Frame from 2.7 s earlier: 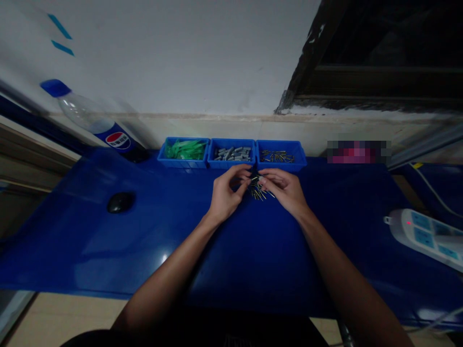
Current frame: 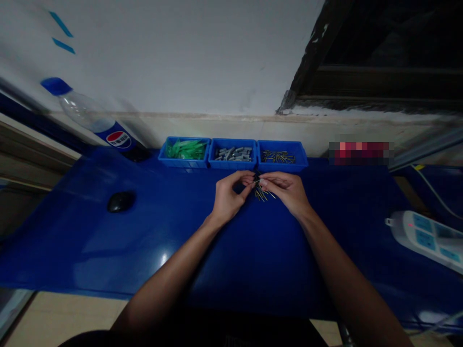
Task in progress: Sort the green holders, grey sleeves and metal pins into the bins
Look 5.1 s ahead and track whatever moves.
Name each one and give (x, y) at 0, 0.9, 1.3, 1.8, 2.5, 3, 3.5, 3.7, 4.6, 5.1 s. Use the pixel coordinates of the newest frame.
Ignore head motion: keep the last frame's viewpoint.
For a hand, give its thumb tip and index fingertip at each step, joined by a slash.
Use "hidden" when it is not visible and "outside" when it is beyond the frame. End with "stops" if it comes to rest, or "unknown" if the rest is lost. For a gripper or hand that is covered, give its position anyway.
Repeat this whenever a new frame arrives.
left hand: (255, 184)/(255, 177) (245, 183)/(251, 181) (246, 180)/(251, 176) (257, 183)/(257, 176) (248, 183)/(253, 178) (253, 179)/(255, 173) (254, 187)/(262, 180) (252, 187)/(259, 183) (246, 186)/(254, 177) (247, 180)/(255, 171)
right hand: (260, 183)/(259, 179) (267, 176)/(268, 164) (267, 175)/(269, 166) (261, 181)/(260, 178) (270, 172)/(271, 164) (264, 177)/(263, 173) (275, 169)/(276, 158) (275, 169)/(274, 161) (275, 169)/(274, 163) (272, 171)/(270, 167)

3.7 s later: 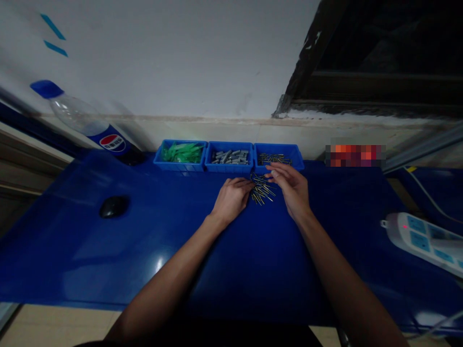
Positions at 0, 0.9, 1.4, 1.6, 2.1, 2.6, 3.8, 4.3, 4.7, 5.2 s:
left hand: (250, 190)/(257, 186) (243, 189)/(251, 180) (244, 183)/(252, 174) (252, 184)/(252, 181) (250, 186)/(255, 180) (246, 187)/(253, 186) (250, 189)/(256, 187) (250, 185)/(256, 182) (255, 184)/(256, 179) (250, 189)/(257, 186)
right hand: (272, 172)/(271, 164) (272, 172)/(270, 167) (269, 175)/(267, 170) (260, 181)/(258, 177) (266, 177)/(269, 168) (270, 175)/(270, 167) (271, 173)/(272, 161) (272, 173)/(271, 166) (259, 183)/(260, 181) (274, 172)/(276, 161)

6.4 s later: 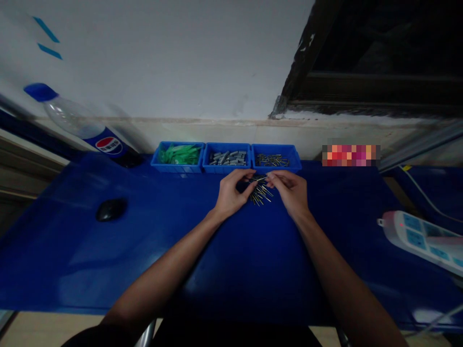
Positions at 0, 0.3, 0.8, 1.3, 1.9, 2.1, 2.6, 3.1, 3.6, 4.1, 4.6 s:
metal pin: hidden hidden hidden (259, 179) (268, 169) hidden hidden hidden hidden hidden hidden
left hand: (255, 183)/(257, 174) (247, 188)/(259, 177) (251, 185)/(257, 182) (254, 182)/(257, 177) (252, 184)/(259, 176) (249, 186)/(257, 179) (249, 181)/(255, 177) (256, 184)/(256, 175) (248, 189)/(260, 181) (249, 185)/(257, 180) (259, 186)/(254, 175)
right hand: (268, 175)/(268, 174) (277, 170)/(279, 160) (280, 170)/(278, 164) (266, 176)/(265, 174) (272, 173)/(274, 169) (277, 171)/(281, 160) (273, 171)/(275, 167) (260, 183)/(260, 180) (281, 171)/(279, 166) (279, 172)/(276, 167) (261, 184)/(260, 179)

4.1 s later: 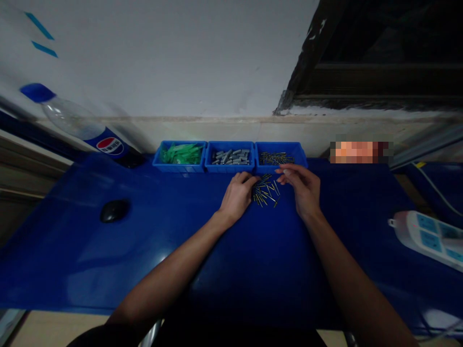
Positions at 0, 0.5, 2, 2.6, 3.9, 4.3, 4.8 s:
left hand: (253, 184)/(261, 179) (264, 186)/(258, 175) (253, 185)/(260, 182) (265, 191)/(258, 171) (267, 191)/(263, 183) (260, 185)/(261, 180) (256, 188)/(263, 184)
right hand: (284, 172)/(281, 166) (265, 184)/(264, 178) (268, 183)/(265, 181) (265, 185)/(263, 183) (268, 184)/(268, 183) (269, 181)/(268, 181) (270, 179)/(271, 177)

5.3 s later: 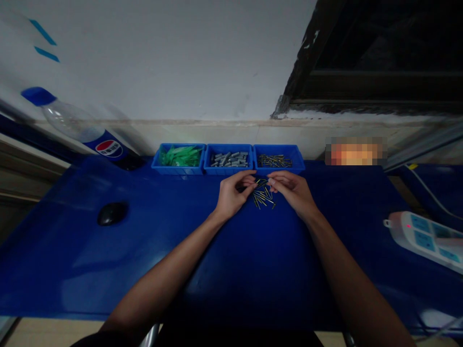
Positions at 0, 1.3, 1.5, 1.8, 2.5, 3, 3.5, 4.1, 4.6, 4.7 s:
left hand: (258, 186)/(256, 174) (251, 186)/(254, 178) (253, 183)/(250, 178) (257, 184)/(252, 181) (244, 192)/(256, 184) (245, 192)/(258, 182) (250, 185)/(258, 180) (251, 186)/(255, 181) (253, 190)/(258, 188) (254, 188)/(255, 185)
right hand: (267, 181)/(267, 178) (277, 173)/(277, 168) (271, 177)/(270, 173) (260, 189)/(260, 184) (274, 179)/(278, 162) (273, 180)/(273, 169) (270, 180)/(270, 172) (263, 184)/(264, 180) stops

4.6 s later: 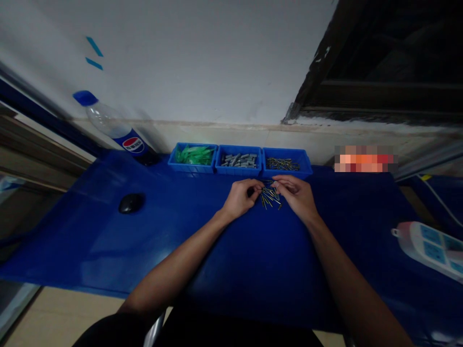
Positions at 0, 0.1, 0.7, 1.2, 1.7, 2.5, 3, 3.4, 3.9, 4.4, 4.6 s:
left hand: (260, 190)/(265, 188) (261, 188)/(263, 185) (261, 190)/(267, 184) (258, 189)/(265, 185) (259, 186)/(266, 183) (263, 186)/(263, 180) (260, 191)/(269, 189) (260, 189)/(267, 187) (263, 185)/(262, 178) (263, 184)/(264, 180) (262, 190)/(269, 185)
right hand: (274, 183)/(273, 179) (273, 184)/(272, 179) (279, 179)/(285, 166) (280, 180)/(283, 169) (280, 180)/(281, 171) (272, 184)/(272, 183) (287, 175)/(286, 170) (285, 177)/(282, 173) (272, 184)/(271, 178) (273, 182)/(274, 181) (283, 176)/(287, 166)

